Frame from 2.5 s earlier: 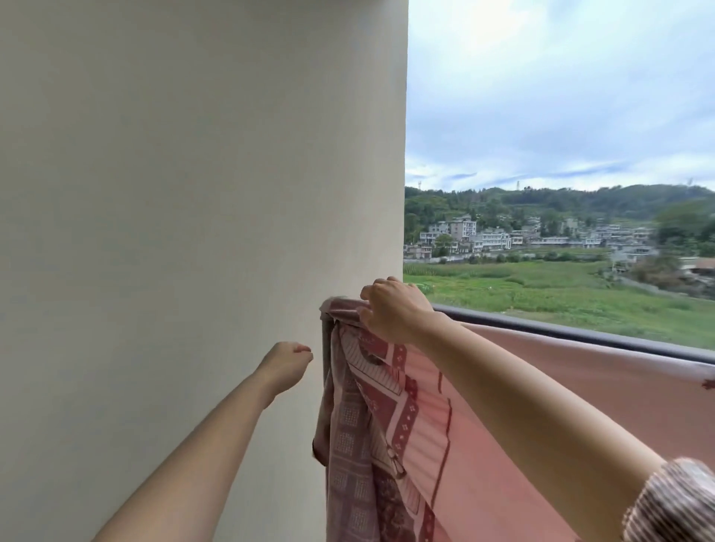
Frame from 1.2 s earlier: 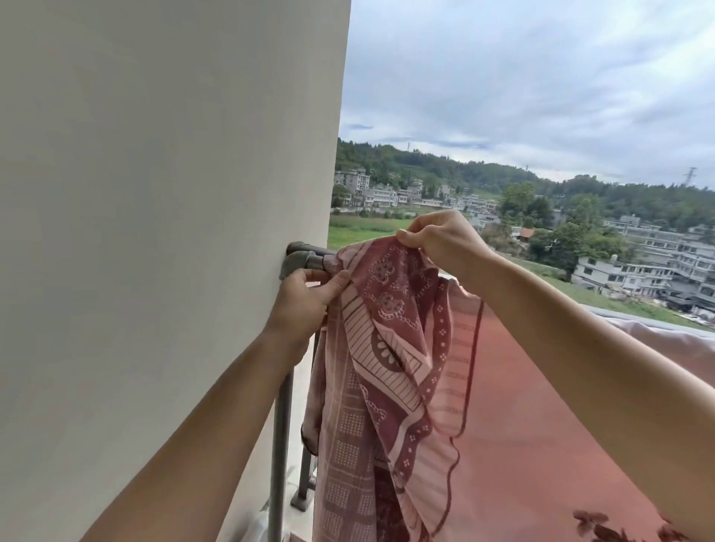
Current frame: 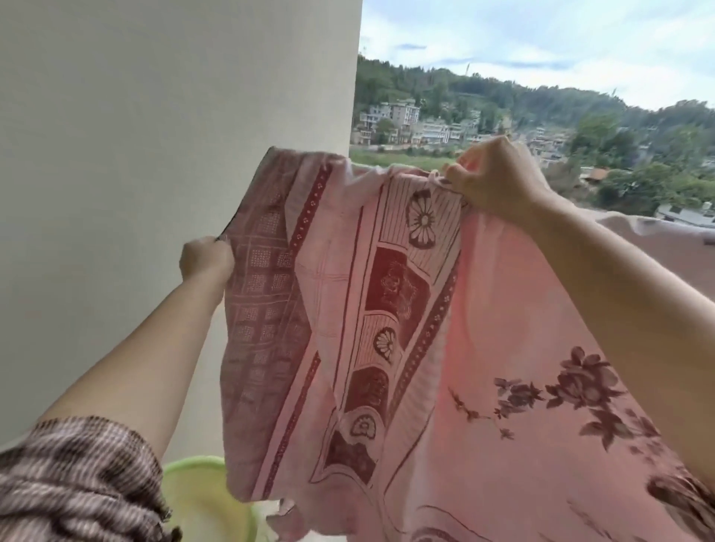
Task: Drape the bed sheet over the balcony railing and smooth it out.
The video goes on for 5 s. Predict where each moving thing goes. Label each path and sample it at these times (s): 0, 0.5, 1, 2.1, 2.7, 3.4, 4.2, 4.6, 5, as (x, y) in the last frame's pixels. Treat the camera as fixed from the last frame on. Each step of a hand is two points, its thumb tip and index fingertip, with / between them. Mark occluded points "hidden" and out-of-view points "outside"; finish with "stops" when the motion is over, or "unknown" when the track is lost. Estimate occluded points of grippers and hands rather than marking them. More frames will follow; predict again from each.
pink floral bed sheet: (480, 369) (534, 379) (533, 352) (651, 454) outside outside outside outside outside
left hand: (223, 242)/(231, 259) (214, 348)/(208, 366) (275, 176)/(260, 161) (468, 195)/(462, 183) (537, 220)/(534, 204) outside outside outside unknown
right hand: (447, 163)/(458, 182) (567, 133)/(561, 168) (468, 181)/(473, 194) outside outside outside outside unknown

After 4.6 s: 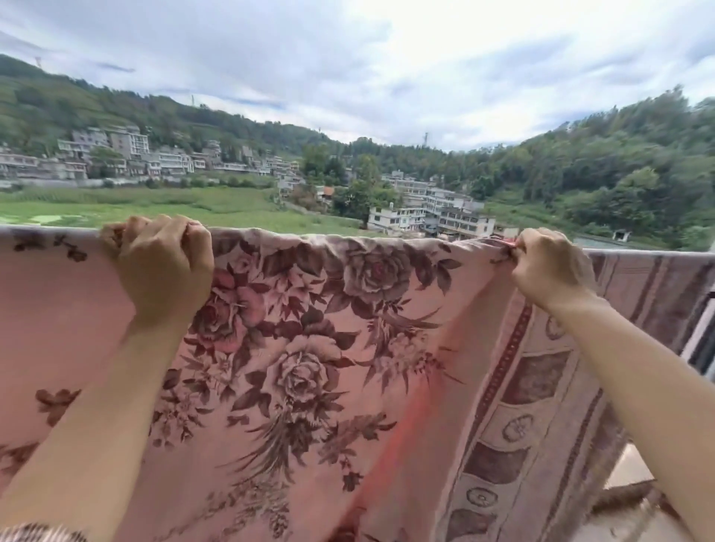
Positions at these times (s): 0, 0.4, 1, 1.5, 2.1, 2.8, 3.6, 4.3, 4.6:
pink floral bed sheet: (324, 386) (399, 365) (535, 357) (615, 351) (698, 335) outside outside outside outside
left hand: (185, 226)/(188, 249) (403, 243)/(392, 252) (520, 237)/(501, 254) (654, 249)/(624, 253) (701, 243)/(679, 258) outside outside outside outside
right hand: (526, 251)/(521, 252) (532, 252)/(517, 248) (673, 254)/(668, 259) outside/(714, 243) outside outside outside outside outside

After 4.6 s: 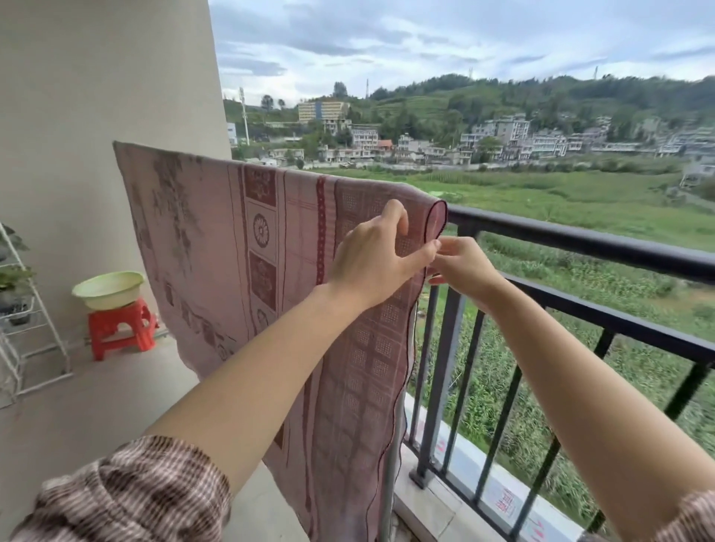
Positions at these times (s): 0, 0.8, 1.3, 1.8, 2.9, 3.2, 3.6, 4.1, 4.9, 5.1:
pink floral bed sheet: (257, 302) (263, 304) (269, 304) (279, 286) (279, 286) (279, 286) (279, 286) (133, 178) (134, 172) (127, 173)
left hand: (436, 237)/(402, 231) (419, 232)/(404, 255) (411, 327)/(400, 338) (305, 350)/(315, 348) (89, 208)/(94, 203) (94, 186)/(97, 182) (86, 178)/(88, 176) (94, 166)/(97, 166) (116, 146)/(119, 150) (114, 144)/(115, 148)
right hand: (420, 249)/(416, 262) (440, 248)/(442, 265) (439, 320)/(439, 335) (336, 343)/(330, 353) (122, 199)/(125, 197) (116, 172)/(118, 168) (110, 169)/(112, 165) (108, 152)/(112, 147) (114, 141)/(121, 142) (114, 141)/(122, 141)

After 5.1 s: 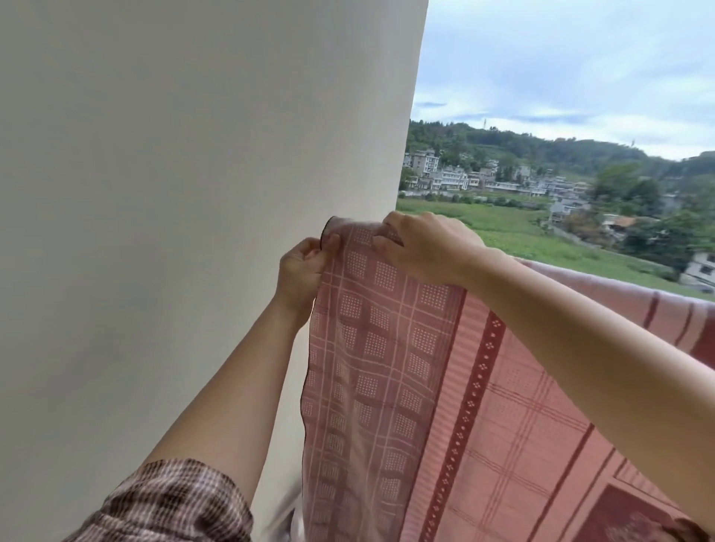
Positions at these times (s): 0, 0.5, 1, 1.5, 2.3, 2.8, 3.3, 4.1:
pink floral bed sheet: (514, 419) (511, 456) (482, 408) (480, 404) outside stops
left hand: (338, 235)/(337, 252) (338, 363)/(351, 362) (341, 334)/(358, 343) (332, 344)/(344, 339) (547, 485)/(570, 447) unknown
right hand: (374, 232)/(390, 230) (374, 250)/(399, 233) (345, 229)/(366, 230) (338, 218)/(340, 213) (675, 507)/(665, 473) unknown

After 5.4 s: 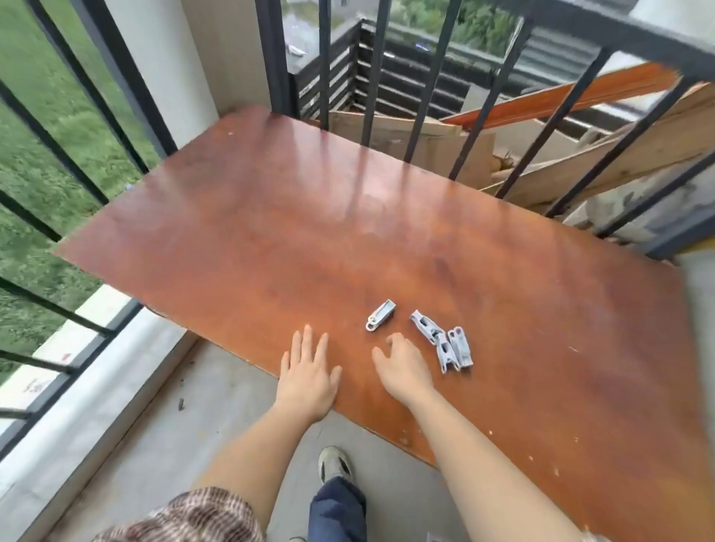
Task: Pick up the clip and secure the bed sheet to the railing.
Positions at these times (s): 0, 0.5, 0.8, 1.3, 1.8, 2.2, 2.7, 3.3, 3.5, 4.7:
light gray plastic clip: (381, 315) (381, 313) (359, 316) (59, 401) hidden hidden hidden hidden hidden hidden
left hand: (339, 360)/(323, 327) (346, 351)/(315, 321) (313, 349)/(299, 321) outside unknown
right hand: (378, 346)/(387, 343) (373, 312)/(377, 326) (353, 315)/(357, 327) (32, 414)/(71, 402) unknown

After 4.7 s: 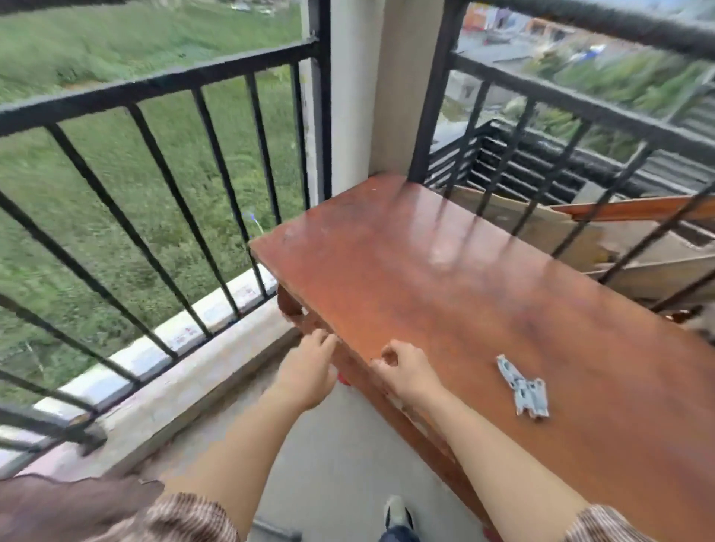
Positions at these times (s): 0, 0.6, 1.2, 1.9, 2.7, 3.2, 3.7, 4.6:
pink floral bed sheet: (61, 508) (61, 508) (61, 508) (61, 508) outside outside outside outside
light gray plastic clip: (509, 371) (514, 369) (482, 356) (217, 411) (84, 487) (102, 473) (108, 472) (83, 492)
left hand: (332, 363)/(338, 338) (464, 378)/(449, 349) (442, 377)/(432, 349) (144, 466)/(139, 437) outside (29, 500)/(23, 489) (43, 472)/(51, 476) (42, 476)/(54, 460)
right hand: (372, 361)/(379, 361) (514, 363)/(525, 364) (480, 355)/(488, 357) (213, 420)/(225, 415) (72, 487)/(67, 500) (88, 474)/(88, 480) (96, 467)/(88, 482) (90, 488)/(101, 472)

